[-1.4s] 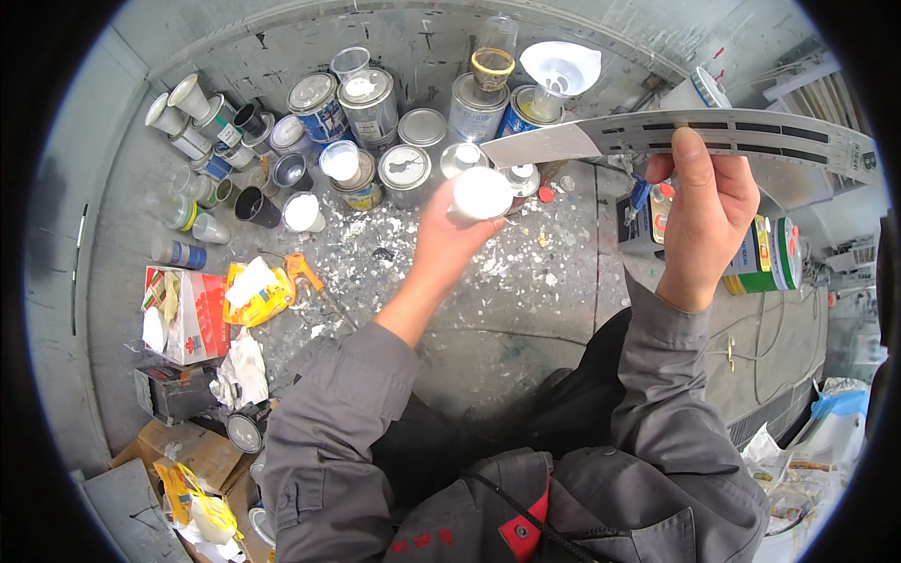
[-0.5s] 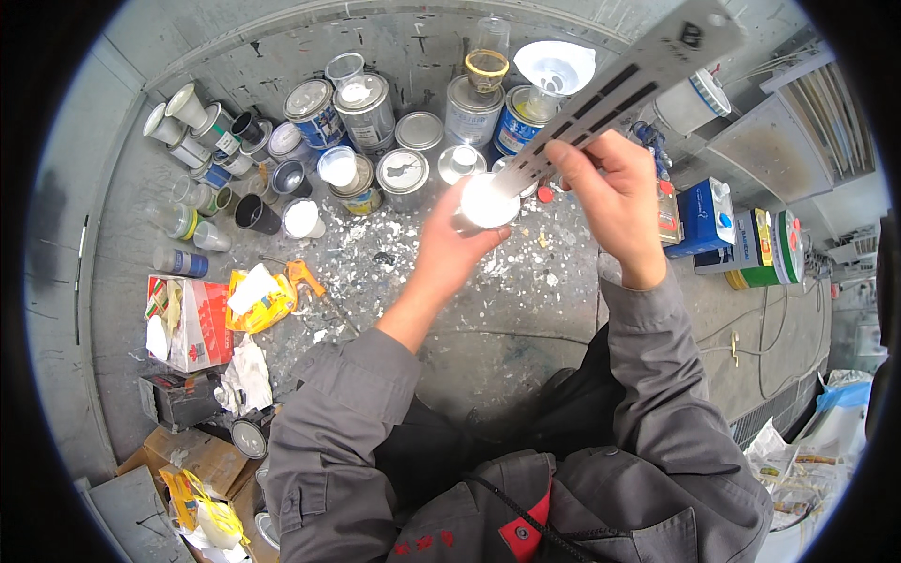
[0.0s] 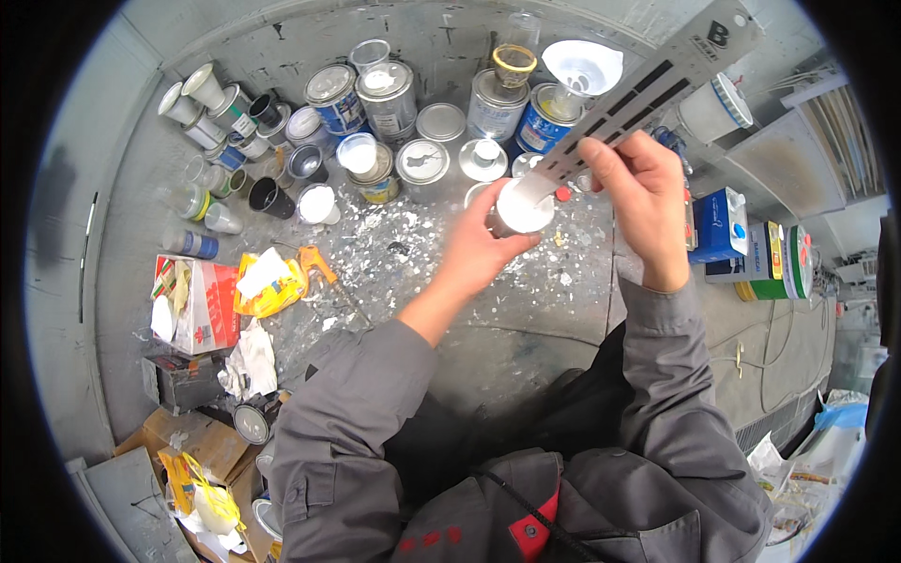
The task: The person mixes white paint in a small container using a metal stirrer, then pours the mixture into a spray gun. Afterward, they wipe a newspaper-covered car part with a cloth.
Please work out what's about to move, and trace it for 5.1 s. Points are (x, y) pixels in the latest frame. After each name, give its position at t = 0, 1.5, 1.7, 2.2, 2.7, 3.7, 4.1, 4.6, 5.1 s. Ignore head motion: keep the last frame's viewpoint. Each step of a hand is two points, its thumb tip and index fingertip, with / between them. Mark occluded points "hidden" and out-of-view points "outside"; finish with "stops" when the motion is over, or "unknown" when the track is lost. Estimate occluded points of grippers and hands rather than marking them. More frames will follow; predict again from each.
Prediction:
slotted metal paint stirrer: (633, 101) (613, 101) (613, 104) (600, 103) (610, 101) (604, 109) (630, 112) (618, 120) (641, 121)
right hand: (583, 145)/(582, 152) (563, 148)/(561, 147) (565, 149)/(560, 147) (551, 158)/(546, 153) (561, 156)/(555, 149) (550, 173)/(542, 164) (575, 160)/(568, 150) (560, 178)/(551, 169) (579, 167)/(570, 154)

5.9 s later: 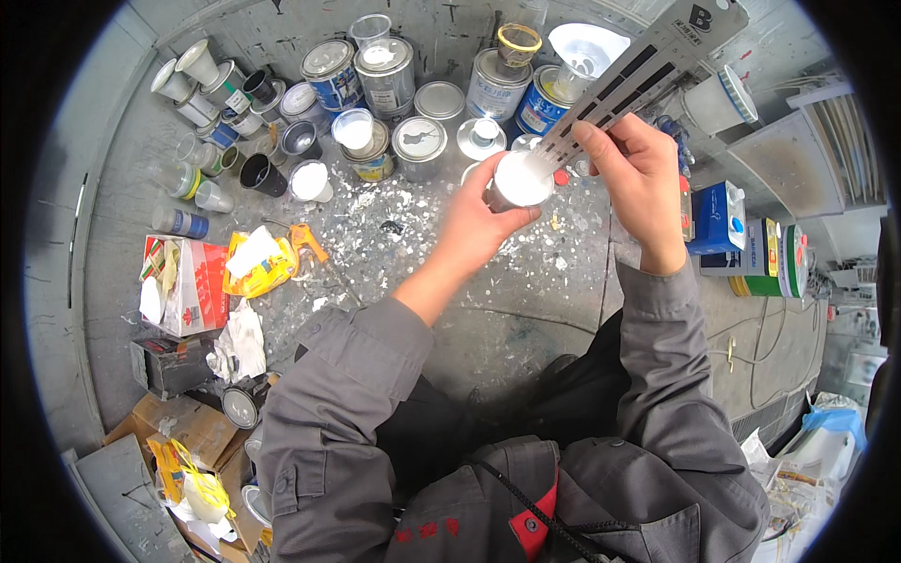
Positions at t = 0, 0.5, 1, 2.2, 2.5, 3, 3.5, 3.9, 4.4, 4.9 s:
slotted metal paint stirrer: (631, 79) (639, 81) (642, 82) (639, 85) (637, 79) (632, 103) (631, 80) (653, 85) (627, 82) (622, 80)
right hand: (574, 129)/(574, 126) (584, 122)/(583, 132) (585, 122)/(586, 135) (583, 125)/(586, 140) (573, 125)/(572, 121) (570, 165)/(557, 148) (579, 128)/(576, 131) (595, 125)/(589, 127) (573, 130)/(568, 127) (561, 132)/(558, 134)

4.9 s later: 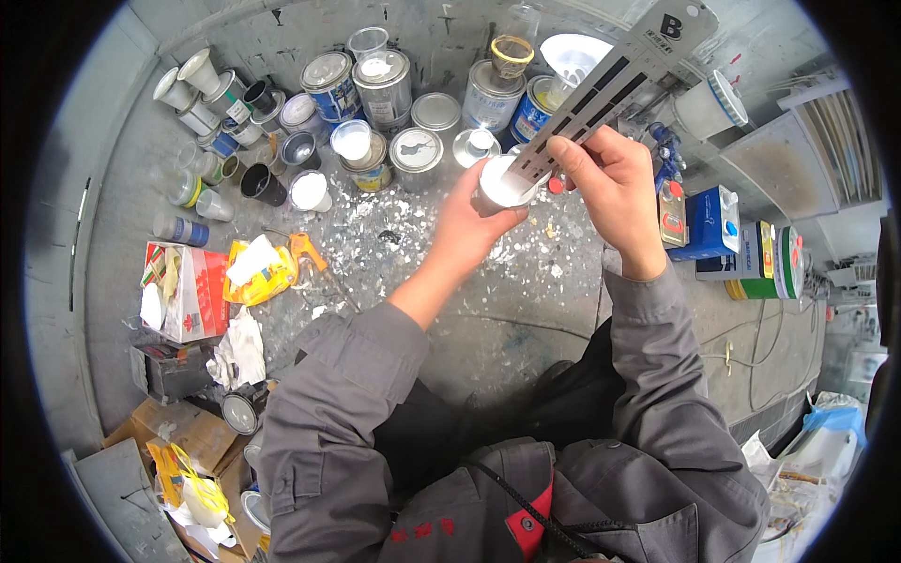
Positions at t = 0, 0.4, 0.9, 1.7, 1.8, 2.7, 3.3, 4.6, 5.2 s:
slotted metal paint stirrer: (608, 90) (623, 84) (630, 86) (604, 90) (600, 89) (631, 86) (634, 90) (637, 91) (604, 103)
right hand: (550, 142)/(547, 144) (571, 135)/(564, 128) (571, 130)/(568, 130) (557, 145)/(549, 138) (548, 145)/(544, 143) (574, 130)/(576, 142) (574, 129)/(575, 137) (580, 127)/(583, 140) (554, 169)/(543, 155)

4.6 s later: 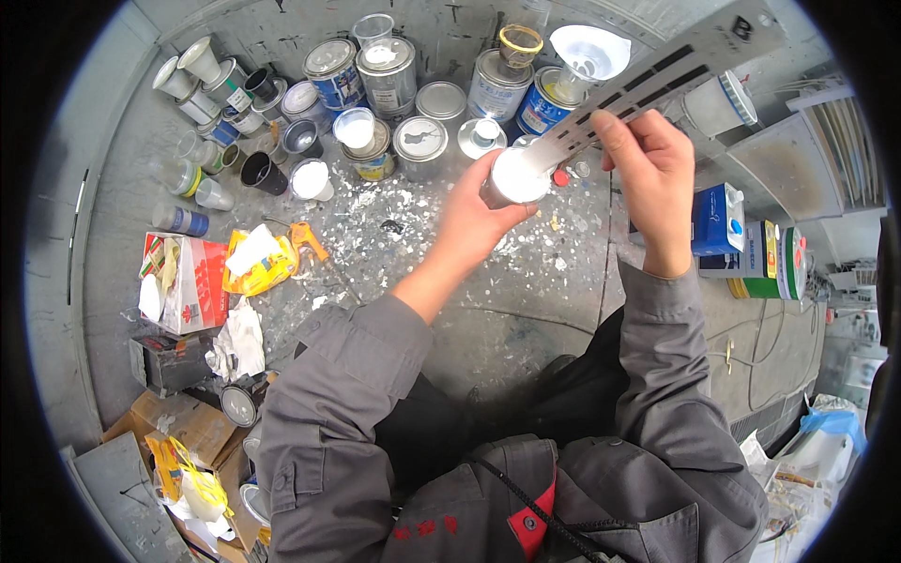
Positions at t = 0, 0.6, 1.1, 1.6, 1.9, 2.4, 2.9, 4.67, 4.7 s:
slotted metal paint stirrer: (652, 84) (618, 95) (633, 82) (638, 119) (651, 110) (627, 81) stops
right hand: (594, 118)/(596, 132) (566, 160)/(554, 145) (581, 125)/(579, 130) (574, 170)/(561, 154) (590, 147)/(579, 134) (574, 130)/(572, 133) (574, 127)/(578, 139) (579, 128)/(575, 127) (575, 130)/(571, 127)

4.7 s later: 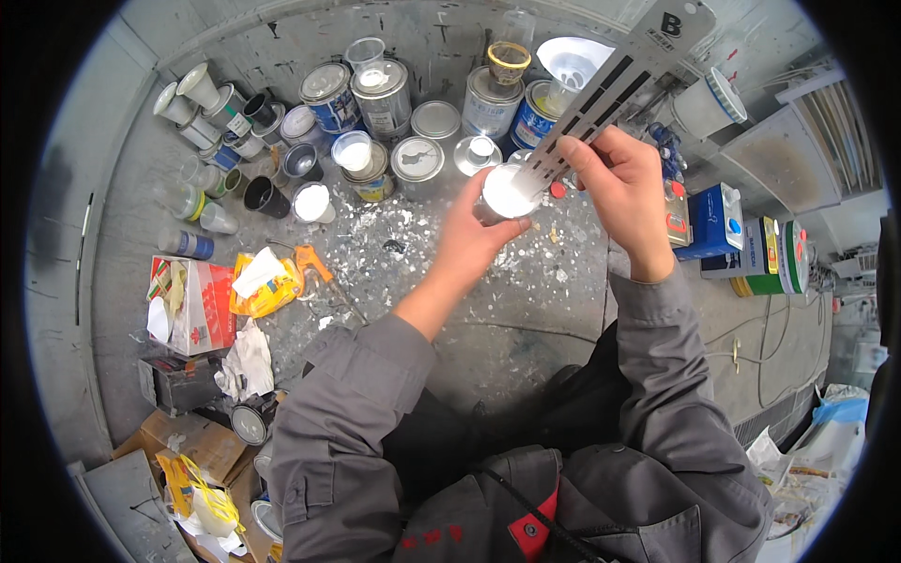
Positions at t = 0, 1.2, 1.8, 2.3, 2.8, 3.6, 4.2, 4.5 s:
small clear cup of white paint: (510, 194) (516, 191) (508, 191) (489, 178) (491, 182) (493, 184) (494, 181) (492, 166)
slotted metal paint stirrer: (611, 90) (613, 99) (618, 93) (641, 113) (692, 129) (704, 135) (726, 139) (738, 131)
left hand: (530, 223)/(503, 173) (532, 221)/(499, 165) (528, 222)/(497, 168) (510, 204)/(479, 156) (510, 208)/(481, 160) (514, 210)/(488, 165) (515, 208)/(488, 162) (520, 197)/(486, 143)
right hand: (562, 145)/(559, 143) (569, 138)/(579, 158) (566, 136)/(573, 154) (625, 115)/(622, 131) (687, 130)/(682, 124) (716, 136)/(709, 127) (724, 148)/(715, 131) (715, 139)/(706, 125)

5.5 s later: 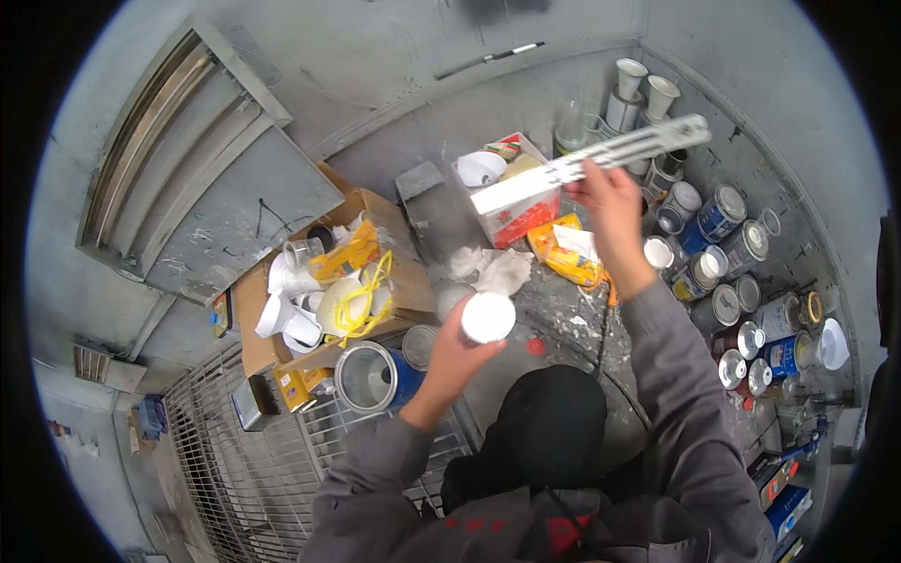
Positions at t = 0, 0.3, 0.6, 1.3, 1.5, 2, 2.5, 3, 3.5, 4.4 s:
small clear cup of white paint: (487, 320) (431, 342) (458, 325) (651, 317) (677, 316) (745, 307) (741, 298) stops
slotted metal paint stirrer: (591, 162) (468, 152) hidden hidden hidden hidden hidden hidden hidden hidden
blue spray gun with white cup: (843, 419) (843, 419) (843, 419) (843, 419) (843, 419) (843, 419) (843, 419) (840, 442) (789, 402) (620, 312)
left hand: (504, 343)/(483, 295) (457, 365)/(434, 325) (476, 354)/(454, 311) (638, 334)/(639, 304) (662, 332)/(664, 302) (730, 323)/(731, 293) (720, 307)/(723, 278) (659, 360)/(665, 330) (755, 425)/(813, 376) (628, 235)/(628, 186)
right hand: (586, 162)/(578, 165) (465, 154)/(474, 165) (462, 140)/(465, 126) (779, 477)/(775, 472) (765, 519)/(761, 515) (756, 515)/(752, 510) (780, 490)/(788, 486) (804, 450)/(803, 451) (699, 414)/(706, 382) (613, 366)/(614, 343)

